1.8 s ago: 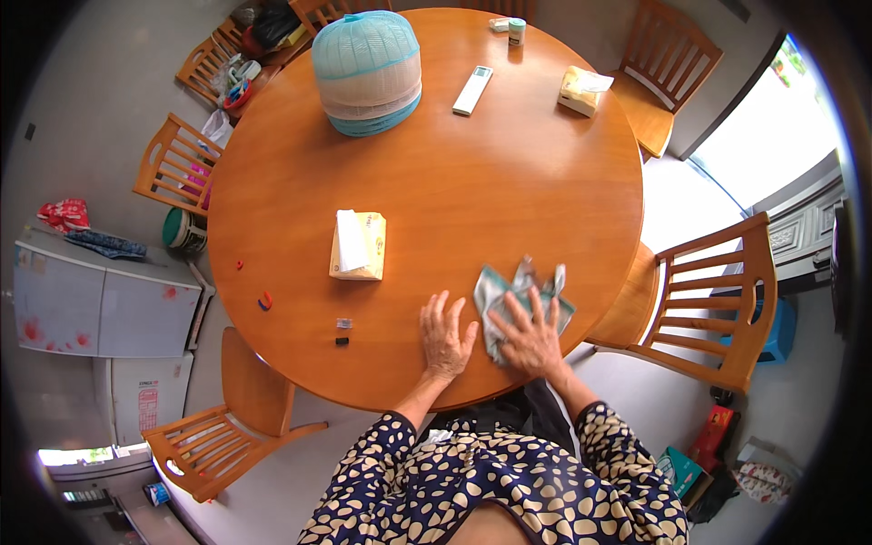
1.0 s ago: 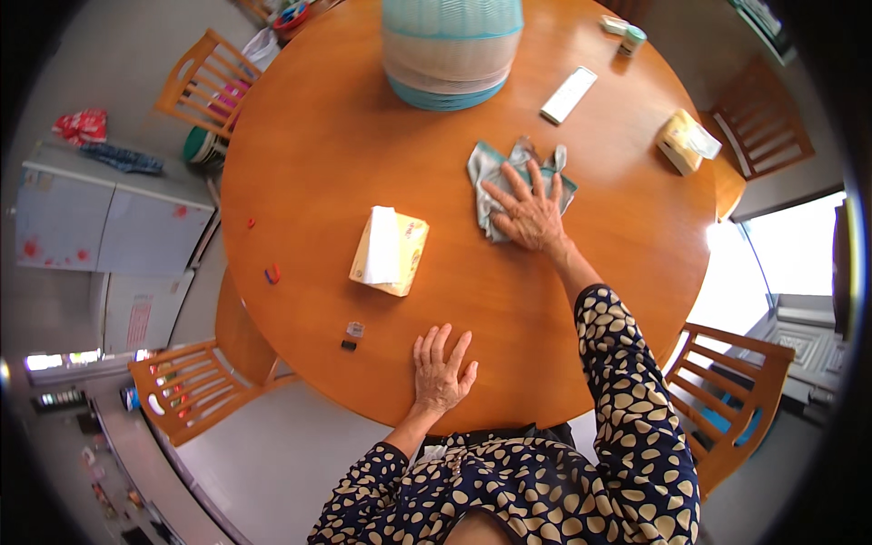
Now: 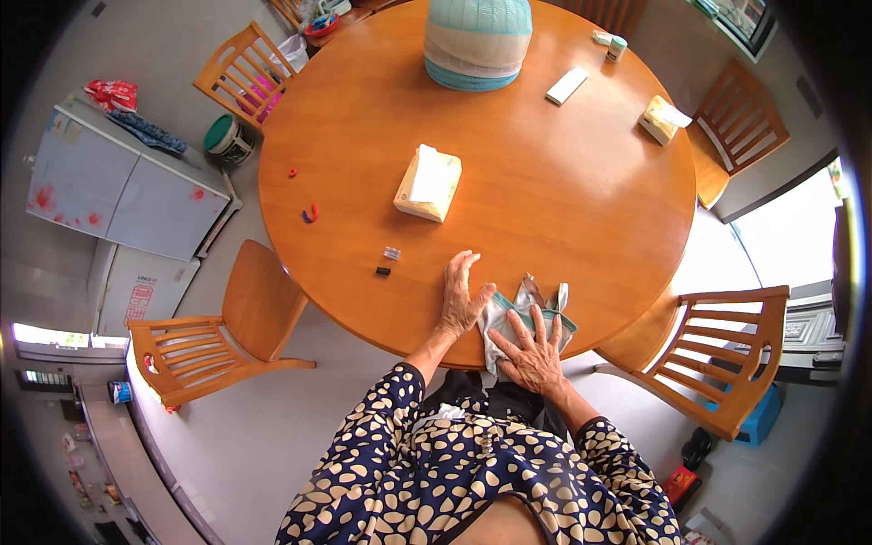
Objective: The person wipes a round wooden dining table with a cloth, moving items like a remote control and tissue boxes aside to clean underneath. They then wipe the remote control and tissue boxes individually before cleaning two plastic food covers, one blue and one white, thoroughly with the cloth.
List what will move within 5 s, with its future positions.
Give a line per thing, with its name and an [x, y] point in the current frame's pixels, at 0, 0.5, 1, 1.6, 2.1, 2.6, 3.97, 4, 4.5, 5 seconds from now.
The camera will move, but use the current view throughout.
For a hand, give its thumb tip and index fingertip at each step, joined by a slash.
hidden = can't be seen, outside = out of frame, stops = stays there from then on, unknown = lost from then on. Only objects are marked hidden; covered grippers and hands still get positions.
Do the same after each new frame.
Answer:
grey and teal cloth: [526, 320] [503, 212] [498, 155] [519, 296] [618, 276] [653, 214] [602, 113] [599, 113] [542, 144] [570, 249]
left hand: [497, 287]/[475, 254] [509, 302]/[481, 261] [510, 309]/[478, 267] [498, 289]/[476, 252] [477, 289]/[475, 262] [510, 286]/[504, 257] [560, 259]/[553, 228] [560, 259]/[553, 228] [574, 246]/[550, 216] [575, 244]/[547, 211]
right hand: [501, 365]/[492, 335] [483, 245]/[476, 216] [477, 176]/[474, 152] [491, 329]/[490, 300] [587, 287]/[597, 261] [630, 223]/[636, 200] [587, 114]/[593, 99] [587, 111]/[594, 97] [526, 147]/[533, 126] [553, 271]/[548, 246]

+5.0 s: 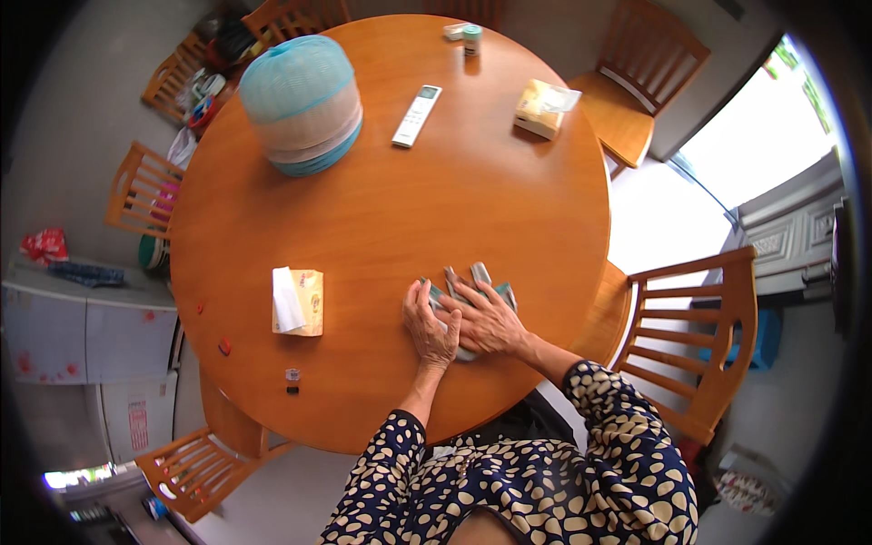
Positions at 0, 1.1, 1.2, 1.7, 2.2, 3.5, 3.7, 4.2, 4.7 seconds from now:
grey and teal cloth: [467, 307] [501, 171] [522, 198] [570, 230] [575, 157] [500, 148] [502, 108] [534, 109] [567, 263]
yellow tissue pack with clear plastic flap: [544, 109] [544, 109] [544, 109] [544, 109] [533, 116] [437, 208] stops
left hand: [462, 311]/[426, 282] [453, 317]/[427, 294] [455, 317]/[429, 293] [542, 161]/[521, 109] [529, 150]/[515, 104] [514, 257]/[502, 229] [515, 259]/[499, 228] [515, 255]/[500, 224] [506, 248]/[495, 215]
right hand: [455, 336]/[442, 312] [488, 182]/[484, 156] [507, 215]/[503, 186] [559, 249]/[552, 224] [565, 169]/[560, 145] [495, 168]/[479, 148] [489, 119]/[482, 101] [516, 117]/[516, 98] [548, 292]/[544, 261]

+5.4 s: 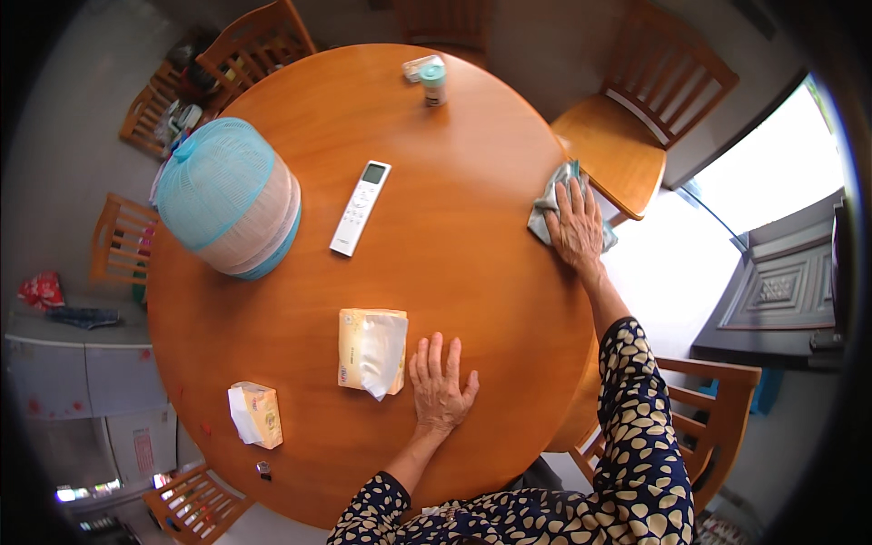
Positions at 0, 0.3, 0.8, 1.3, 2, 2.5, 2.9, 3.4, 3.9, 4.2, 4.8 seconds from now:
grey and teal cloth: [568, 210] [492, 160] [414, 252] [518, 141] [565, 259] [523, 421] [471, 425] [519, 256] [528, 384] [433, 385] [429, 215]
yellow tissue pack with clear plastic flap: [372, 352] [372, 352] [372, 352] [372, 352] [372, 352] [372, 352] [378, 329] [397, 319] [492, 272] [500, 283] [500, 283]
left hand: [472, 373]/[455, 341] [477, 377]/[461, 344] [475, 377]/[459, 344] [475, 379]/[459, 347] [475, 369]/[466, 340] [352, 366]/[314, 346] [379, 344]/[352, 323] [400, 334]/[374, 317] [493, 288]/[455, 270] [435, 299]/[407, 287] [350, 352]/[320, 337]
right hand: [548, 215]/[561, 185] [466, 173]/[470, 143] [408, 290]/[383, 273] [499, 149]/[494, 126] [534, 271]/[540, 238] [503, 434]/[516, 410] [449, 446]/[444, 418] [492, 270]/[496, 237] [510, 415]/[501, 380] [419, 420]/[409, 392] [402, 222]/[411, 193]

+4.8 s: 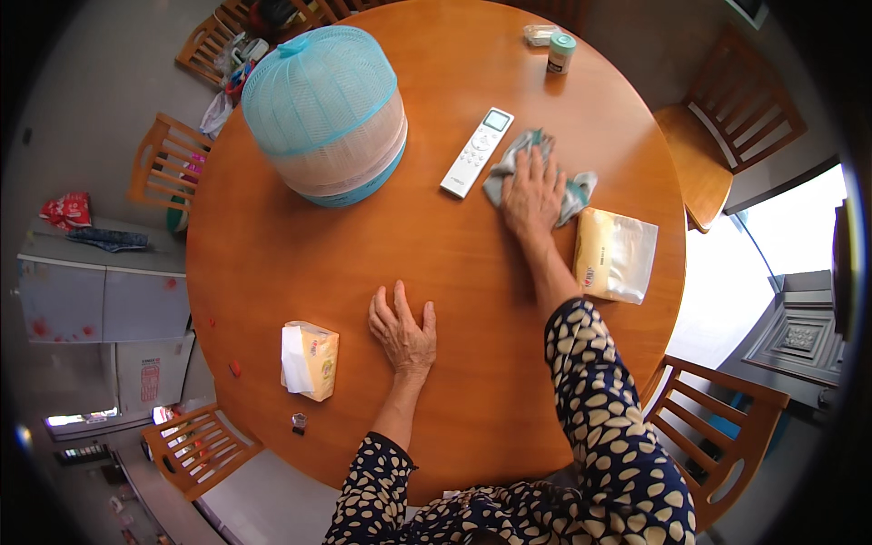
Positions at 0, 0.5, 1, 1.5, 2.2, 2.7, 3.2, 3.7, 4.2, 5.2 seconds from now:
grey and teal cloth: [535, 177] [499, 265] [481, 340] [431, 365] [397, 435] [388, 408] [398, 448] [409, 417] [419, 448] [488, 431]
white remote control: [477, 151] [477, 151] [467, 180] [457, 319] [396, 418] [385, 454] [355, 437] [398, 459] [406, 447] [396, 491]
left hand: [429, 304]/[398, 283] [465, 208]/[437, 171] [460, 215]/[443, 201] [424, 359]/[455, 346] [379, 437]/[415, 410] [377, 448]/[413, 432] [361, 433]/[405, 422] [389, 447]/[431, 437] [397, 456]/[415, 418] [391, 472]/[424, 460]
right hand: [507, 178]/[522, 151] [481, 292]/[471, 270] [482, 335]/[485, 317] [437, 366]/[433, 353] [400, 450]/[395, 430] [383, 425]/[396, 396] [391, 463]/[401, 442] [397, 433]/[411, 412] [407, 448]/[412, 439] [487, 426]/[476, 415]

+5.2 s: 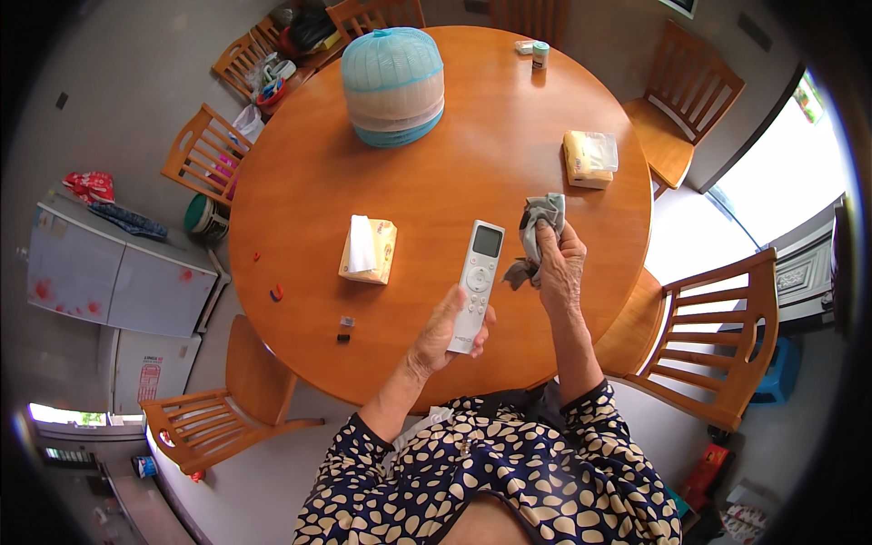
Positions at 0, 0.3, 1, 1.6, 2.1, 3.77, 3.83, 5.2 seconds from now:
grey and teal cloth: [538, 234] [468, 247] [465, 304] [467, 306] [495, 303] [566, 289] [571, 280] [590, 171]
white remote control: [476, 286] [477, 273] [447, 257] [444, 258] [459, 275] [534, 208] [536, 205] [569, 119]
left hand: [463, 293]/[488, 293] [443, 275]/[484, 279] [429, 265]/[468, 265] [427, 275]/[468, 274] [437, 283]/[470, 274] [553, 233]/[535, 221] [557, 227]/[537, 212] [563, 145]/[529, 117]
right hand: [537, 226]/[527, 222] [481, 279]/[475, 262] [481, 321]/[476, 297] [464, 330]/[449, 308] [501, 299]/[500, 276] [564, 284]/[553, 279] [573, 272]/[563, 264] [586, 173]/[590, 158]

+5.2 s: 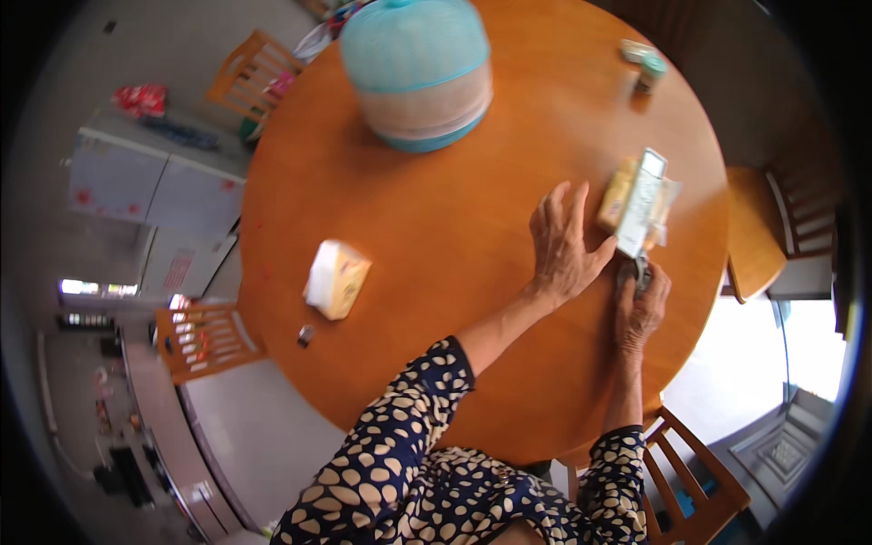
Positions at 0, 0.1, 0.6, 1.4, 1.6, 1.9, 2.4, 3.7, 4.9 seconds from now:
grey and teal cloth: [635, 275] [621, 285] [538, 354] [354, 365] [373, 347] [342, 412] [372, 392] [357, 398] [376, 367]
yellow tissue pack with white tissue sticking out: [337, 279] [337, 279] [353, 265] [370, 365] [368, 378] [369, 371] [377, 408] [359, 364] [361, 387]
left hand: [610, 236]/[577, 179] [502, 268]/[470, 223] [371, 292]/[344, 243] [339, 364]/[381, 349] [341, 375]/[387, 356] [325, 362]/[382, 354] [365, 425]/[390, 384] [329, 353]/[383, 352] [355, 393]/[371, 357]
right hand: [629, 275]/[645, 258] [620, 293]/[637, 272] [537, 356]/[533, 336] [371, 385]/[344, 359] [381, 364]/[363, 339] [342, 421]/[319, 407] [387, 406]/[365, 382] [356, 423]/[343, 405] [394, 387]/[394, 365]

